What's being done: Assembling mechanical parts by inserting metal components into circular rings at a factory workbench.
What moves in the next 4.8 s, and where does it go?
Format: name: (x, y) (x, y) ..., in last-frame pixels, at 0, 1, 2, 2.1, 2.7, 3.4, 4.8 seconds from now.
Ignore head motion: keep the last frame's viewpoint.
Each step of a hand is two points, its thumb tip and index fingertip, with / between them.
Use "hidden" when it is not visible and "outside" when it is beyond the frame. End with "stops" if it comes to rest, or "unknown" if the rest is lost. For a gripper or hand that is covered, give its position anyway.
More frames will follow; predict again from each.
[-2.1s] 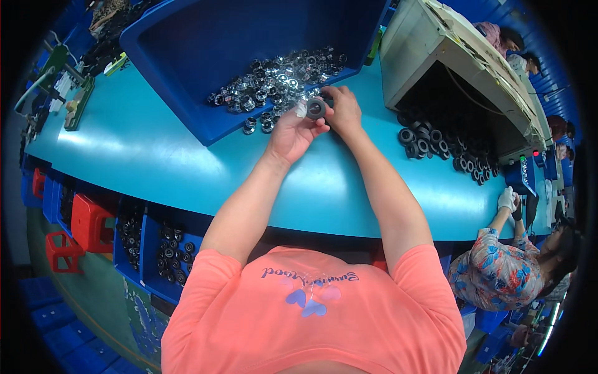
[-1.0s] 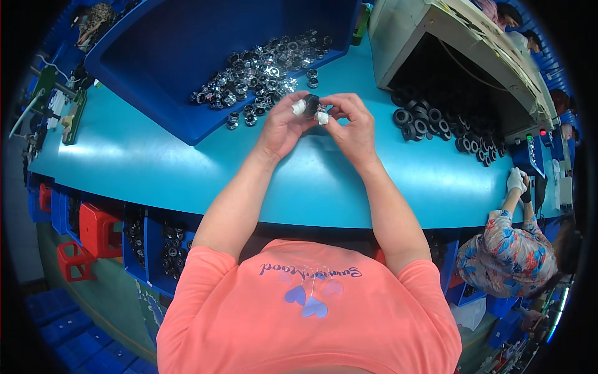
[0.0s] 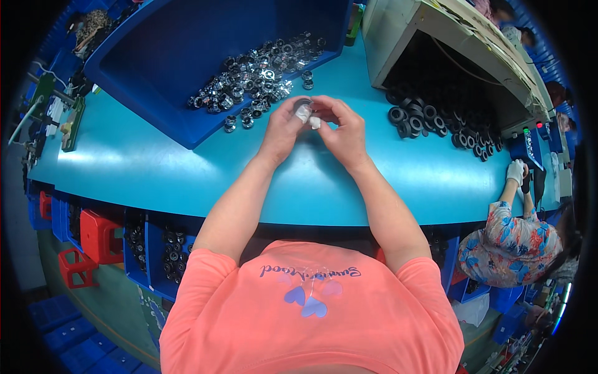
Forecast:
black rubber ring: (303, 106) (306, 113) (307, 111) (308, 112) (311, 113) (312, 116) (294, 154)
left hand: (308, 109)/(312, 100) (304, 110)/(310, 102) (316, 120)/(313, 99) (316, 121)/(314, 99) (317, 126)/(316, 102) (321, 131)/(314, 108) (297, 145)/(304, 133)
right hand: (317, 118)/(317, 99) (316, 121)/(313, 110) (319, 117)/(312, 106) (319, 117)/(313, 107) (323, 113)/(319, 95) (323, 110)/(318, 97) (380, 96)/(380, 87)

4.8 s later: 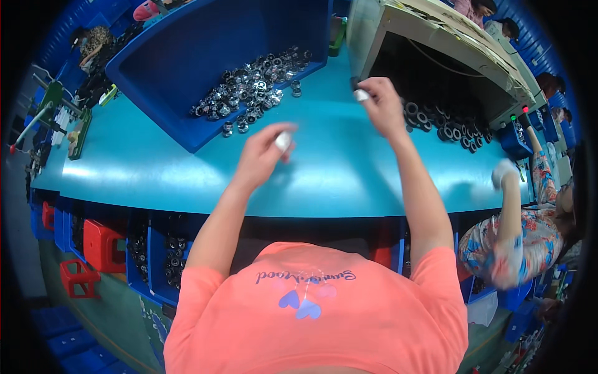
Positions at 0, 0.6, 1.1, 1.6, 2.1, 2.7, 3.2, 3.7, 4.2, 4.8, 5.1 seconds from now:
black rubber ring: (356, 85) (287, 108) (286, 108) (295, 109) (296, 110) (298, 113) (295, 112) (293, 109) (296, 113) (289, 106) (286, 105)
chrome metal hub: (296, 93) (299, 92) hidden hidden hidden hidden hidden (307, 115) (313, 110) (320, 104) (317, 102)
left hand: (286, 141)/(292, 131) (272, 101)/(290, 95) (271, 100)/(291, 93) (303, 120)/(288, 104) (302, 121)/(289, 101) (303, 123)/(296, 101) (301, 122)/(294, 100) (301, 121)/(295, 98) (301, 127)/(299, 105) (292, 112)/(296, 94) (274, 103)/(291, 91)
right hand: (361, 97)/(361, 88) (301, 100)/(297, 85) (305, 102)/(302, 95) (307, 110)/(297, 111) (307, 113)/(298, 111) (307, 111)/(297, 110) (304, 113)/(301, 113) (308, 110)/(303, 112) (304, 120)/(303, 117) (320, 102)/(315, 101) (325, 99)/(313, 93)

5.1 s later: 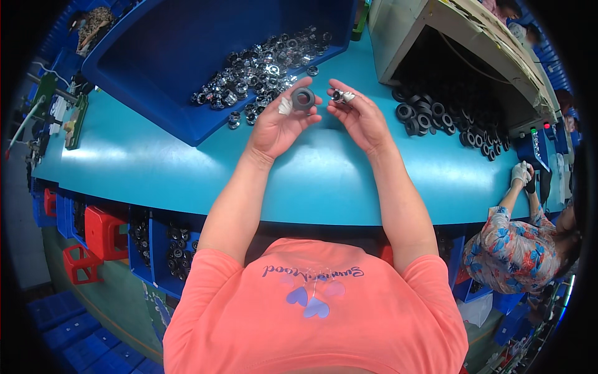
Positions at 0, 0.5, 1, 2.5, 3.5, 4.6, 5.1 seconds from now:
black rubber ring: (303, 98) (302, 102) (302, 101) (307, 105) (308, 105) (315, 106) (307, 101)
chrome metal hub: (337, 95) (330, 101) (323, 104) (314, 107) (317, 105) hidden (340, 99)
left hand: (289, 97)/(308, 81) (287, 94)/(310, 85) (290, 96)/(307, 87) (296, 99)/(313, 92) (298, 100)/(311, 92) (309, 107)/(315, 106) (298, 99)/(305, 99)
right hand: (347, 92)/(333, 84) (337, 100)/(325, 89) (329, 111)/(320, 93) (314, 117)/(320, 103) (316, 116)/(325, 102) (317, 114)/(318, 112) (333, 108)/(330, 88)

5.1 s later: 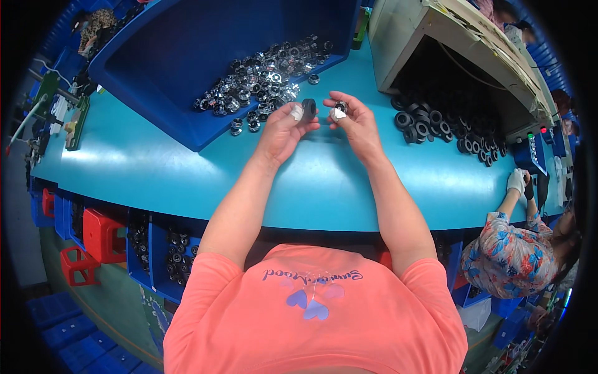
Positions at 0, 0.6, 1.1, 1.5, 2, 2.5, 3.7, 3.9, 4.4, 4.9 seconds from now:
black rubber ring: (308, 109) (313, 112) (309, 115) (304, 115) (303, 116) (303, 114) (313, 115) (311, 115) (313, 115) (213, 193)
chrome metal hub: (341, 108) (321, 113) hidden hidden hidden hidden (314, 115) (313, 115) (315, 114) hidden
left hand: (299, 107)/(307, 107) (305, 110)/(313, 106) (316, 116)/(318, 107) (310, 116)/(313, 108) (308, 115)/(312, 109) (307, 113)/(310, 105) (323, 128)/(319, 105) (322, 128)/(316, 105) (323, 127)/(318, 107) (214, 189)/(215, 172)
right hand: (333, 116)/(330, 96) (322, 124)/(324, 108) (321, 127)/(318, 105) (316, 128)/(312, 115) (315, 128)/(314, 114) (314, 127)/(312, 112) (330, 113)/(320, 107) (325, 114)/(315, 104) (324, 115)/(319, 105) (408, 85)/(405, 79)

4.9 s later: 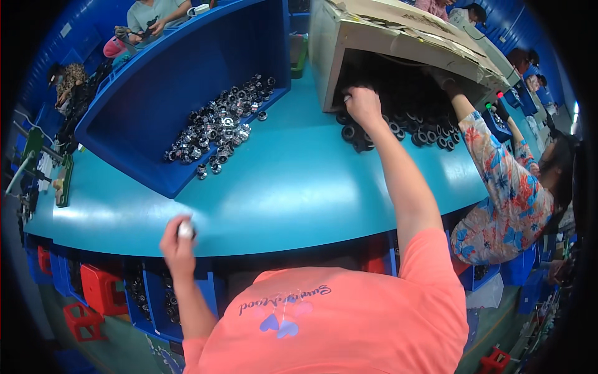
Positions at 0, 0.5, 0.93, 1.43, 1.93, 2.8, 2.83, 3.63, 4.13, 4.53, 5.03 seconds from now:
black rubber ring: hidden hidden (277, 151) (257, 143) (258, 143) (264, 151) stops
chrome metal hub: (263, 116) (263, 116) (263, 116) (264, 115) (278, 126) (279, 168) (279, 168) hidden hidden hidden hidden
left hand: (189, 227)/(188, 213) (198, 250)/(196, 238) (267, 149)/(277, 135) (238, 141)/(257, 128) (247, 145)/(257, 129) (274, 160)/(255, 143) (274, 160)/(256, 143) (277, 163)/(263, 145) (276, 163)/(261, 149) (275, 161)/(272, 155) (265, 156)/(271, 150)
right hand: (350, 99)/(346, 94) (346, 89)/(347, 78) (281, 163)/(276, 131) (270, 123)/(268, 110) (280, 122)/(274, 119) (276, 153)/(267, 153) (277, 153)/(268, 154) (277, 152)/(272, 154) (276, 150)/(270, 155) (278, 143)/(273, 153) (270, 154)/(272, 157)

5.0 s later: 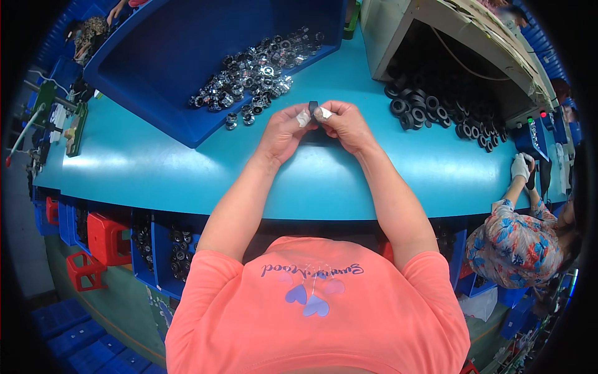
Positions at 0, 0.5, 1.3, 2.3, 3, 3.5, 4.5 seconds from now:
black rubber ring: (313, 109) (314, 109) (300, 104) (305, 106) (305, 105) (304, 103) (318, 102)
chrome metal hub: hidden hidden (331, 98) (314, 107) (318, 106) (326, 99) (337, 111)
left hand: (308, 113)/(316, 108) (308, 112)/(316, 111) (289, 103)/(300, 100) (298, 107)/(300, 107) (295, 105)/(305, 101) (289, 101)/(305, 101) (311, 110)/(317, 108)
right hand: (314, 111)/(315, 116) (314, 121)/(317, 117) (328, 105)/(323, 88) (314, 118)/(315, 100) (316, 116)/(319, 101) (329, 104)/(323, 94) (320, 116)/(321, 114)

